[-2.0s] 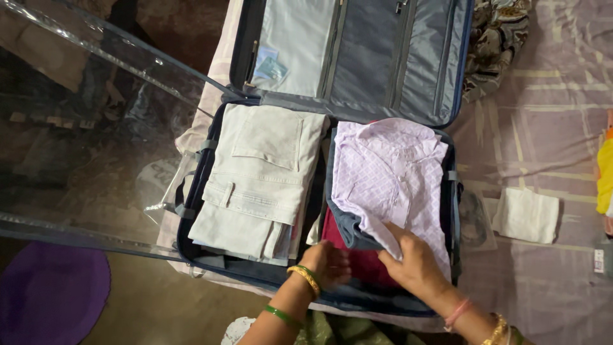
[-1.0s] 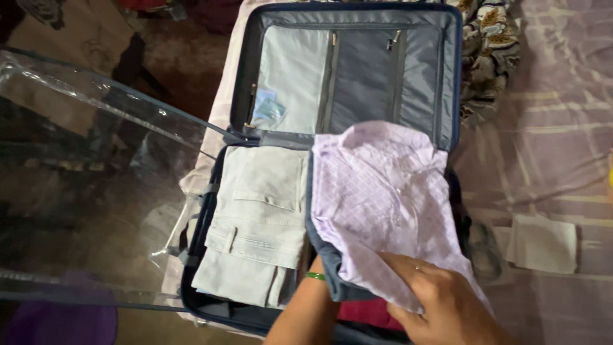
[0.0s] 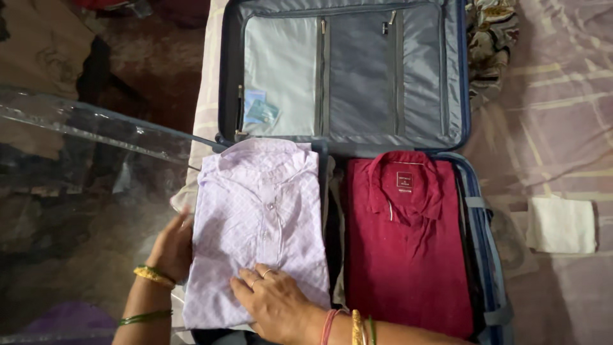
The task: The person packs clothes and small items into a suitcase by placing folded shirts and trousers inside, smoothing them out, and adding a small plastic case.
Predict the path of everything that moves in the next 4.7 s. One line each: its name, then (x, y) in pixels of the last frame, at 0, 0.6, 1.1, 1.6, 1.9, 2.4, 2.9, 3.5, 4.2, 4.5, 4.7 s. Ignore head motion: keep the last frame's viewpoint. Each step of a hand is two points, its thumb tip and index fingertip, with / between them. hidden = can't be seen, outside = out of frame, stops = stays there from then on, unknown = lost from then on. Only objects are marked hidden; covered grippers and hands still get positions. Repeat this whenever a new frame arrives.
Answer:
crimson collared shirt: (407, 241) (407, 241) (407, 241) (407, 241) (407, 241) (406, 236) (425, 248) (432, 258) (412, 272) (302, 235) (280, 233)
left hand: (186, 209)/(219, 221) (377, 254)/(372, 231) (390, 280)/(360, 247) (386, 308)/(366, 279) (378, 317)/(358, 287) (355, 301)/(348, 290) (394, 308)/(398, 312) (444, 324)/(421, 303) (404, 344)/(371, 296) (310, 326)/(280, 290) (286, 316)/(271, 294)
right hand: (246, 322)/(236, 280) (370, 267)/(362, 242) (421, 301)/(417, 264) (423, 326)/(418, 287) outside/(412, 298) (430, 331)/(414, 303) (446, 329)/(424, 298) (492, 288)/(472, 287) (489, 179)/(425, 165) (370, 138)/(317, 131) (333, 149)/(302, 143)

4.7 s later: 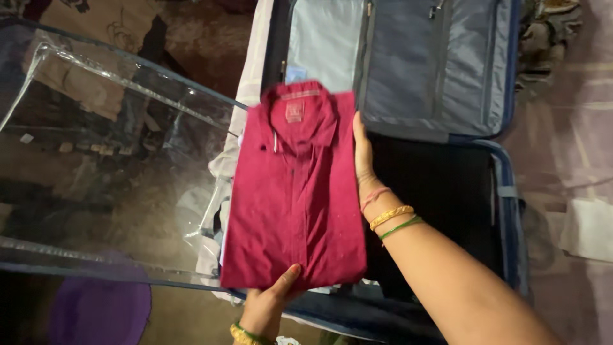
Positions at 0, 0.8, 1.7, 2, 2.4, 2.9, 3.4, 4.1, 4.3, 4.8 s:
crimson collared shirt: (297, 190) (294, 196) (309, 106) stops
black buttoned shirt: (431, 206) (431, 206) (431, 206) (436, 230) (447, 232) (452, 231) (483, 235) (362, 204) (305, 195) (284, 204)
left hand: (294, 270)/(283, 251) (307, 281)/(309, 287) (398, 190)/(380, 170) (391, 171)/(367, 158) (405, 178)/(392, 165) (424, 213)/(406, 185) (450, 218)/(459, 204) (314, 182)/(316, 174) (264, 160)/(264, 147) (245, 161)/(242, 152)
right hand: (358, 114)/(328, 108) (442, 190)/(409, 199) (462, 253)/(447, 229) (460, 233)/(448, 222) (473, 217)/(482, 196) (475, 216)/(498, 189) (493, 229)/(509, 200) (427, 215)/(422, 199) (359, 193)/(353, 175) (338, 230)/(343, 203)

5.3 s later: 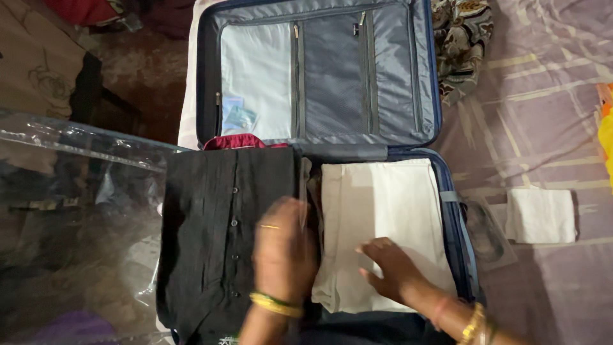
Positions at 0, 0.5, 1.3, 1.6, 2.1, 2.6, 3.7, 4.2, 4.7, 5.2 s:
white trousers stacked with maroon garment: (383, 235) (383, 235) (385, 223) (389, 229) (387, 227) (381, 235) (224, 241) (230, 243) (223, 242) (222, 246)
left hand: (301, 231)/(301, 207) (345, 270)/(317, 246) (335, 264)/(316, 257) (339, 254)/(334, 253) (335, 241)/(360, 235) (328, 232)/(360, 219) (99, 198)/(144, 175) (208, 188)/(185, 160) unknown
right hand: (364, 273)/(360, 248) (388, 309)/(366, 263) (393, 262)/(385, 244) (383, 301)/(377, 252) (410, 271)/(376, 233) (415, 295)/(366, 252) (235, 297)/(199, 275) (190, 330)/(185, 310) outside/(225, 333) (381, 257)/(379, 234)

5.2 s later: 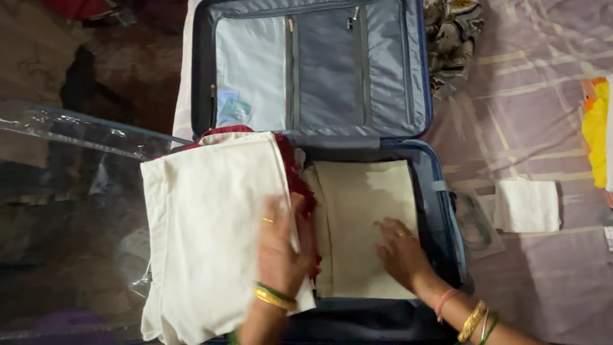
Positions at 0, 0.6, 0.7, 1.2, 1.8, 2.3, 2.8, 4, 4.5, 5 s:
cream folded trousers: (364, 228) (361, 229) (362, 229) (358, 228) (361, 227) (366, 232) (363, 229) (377, 205) (385, 202) (377, 195)
left hand: (304, 227)/(297, 198) (338, 265)/(306, 252) (339, 265)/(306, 252) (332, 256)/(311, 249) (337, 230)/(314, 237) (339, 233)/(315, 238) (344, 264)/(313, 252) (332, 234)/(347, 237) (344, 218)/(348, 220) (338, 189)/(354, 179)
right hand: (378, 245)/(377, 223) (400, 255)/(420, 235) (402, 256)/(418, 237) (400, 263)/(417, 244) (394, 215)/(403, 219) (397, 209)/(400, 213) (393, 233)/(418, 217) (397, 236)/(414, 236) (406, 223)/(427, 227) (405, 270)/(385, 227)

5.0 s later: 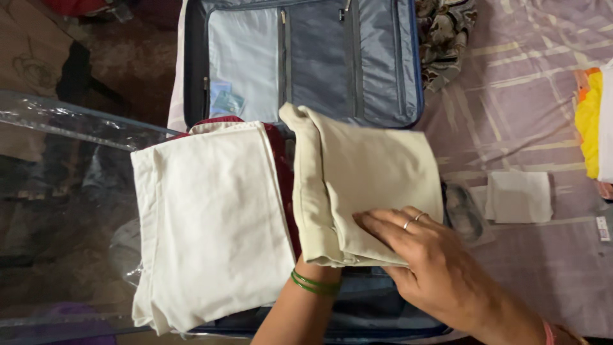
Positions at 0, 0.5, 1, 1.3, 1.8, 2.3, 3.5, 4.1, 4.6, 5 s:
cream folded trousers: (362, 187) (221, 202) (196, 211) (192, 217) (210, 187) stops
blue folded jeans: (369, 287) (369, 287) (369, 287) (369, 287) (369, 287) (356, 202) (358, 212) (376, 231) (392, 201) (366, 191)
left hand: (325, 182)/(342, 172) (203, 191)/(212, 169) (133, 203)/(132, 172) (146, 212)/(121, 178) (361, 240)/(356, 211) (318, 222)/(294, 224) (314, 223)/(299, 208) (325, 240)/(320, 221) (354, 164)/(356, 154) (344, 154)/(344, 149)
right hand: (381, 258)/(360, 215) (240, 268)/(204, 245) (182, 292)/(161, 272) (263, 266)/(260, 249) (386, 218)/(396, 208) (371, 210)/(378, 214) (363, 247)/(365, 247) (366, 299)/(370, 289) (336, 251)/(345, 235) (329, 223)/(336, 213)

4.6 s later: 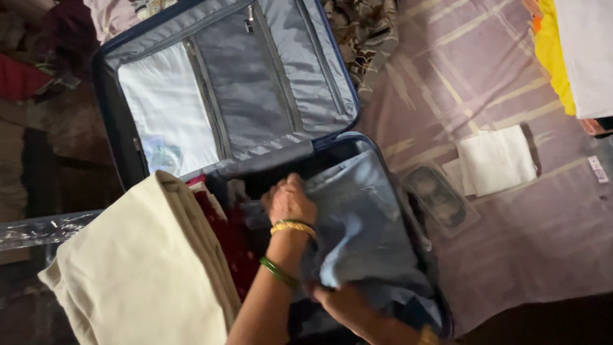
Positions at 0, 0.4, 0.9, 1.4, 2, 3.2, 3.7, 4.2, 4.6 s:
cream folded trousers: (142, 273) (142, 273) (142, 273) (142, 273) (142, 273) (142, 273) (142, 273) (142, 273) (141, 292)
blue folded jeans: (350, 225) (330, 212) (321, 211) (319, 218) stops
left hand: (297, 197)/(298, 183) (294, 180)/(293, 174) (300, 187)/(298, 166) (282, 212)/(265, 198) (311, 226)/(287, 208) (327, 263)/(311, 238) outside/(245, 336) outside/(163, 344) outside
right hand: (315, 289)/(320, 268) (305, 255)/(311, 240) (329, 255)/(332, 251) (314, 208)/(320, 180) (324, 216)/(331, 186) (338, 232)/(333, 204) (302, 270)/(299, 268) (245, 334)/(243, 340) (223, 339)/outside

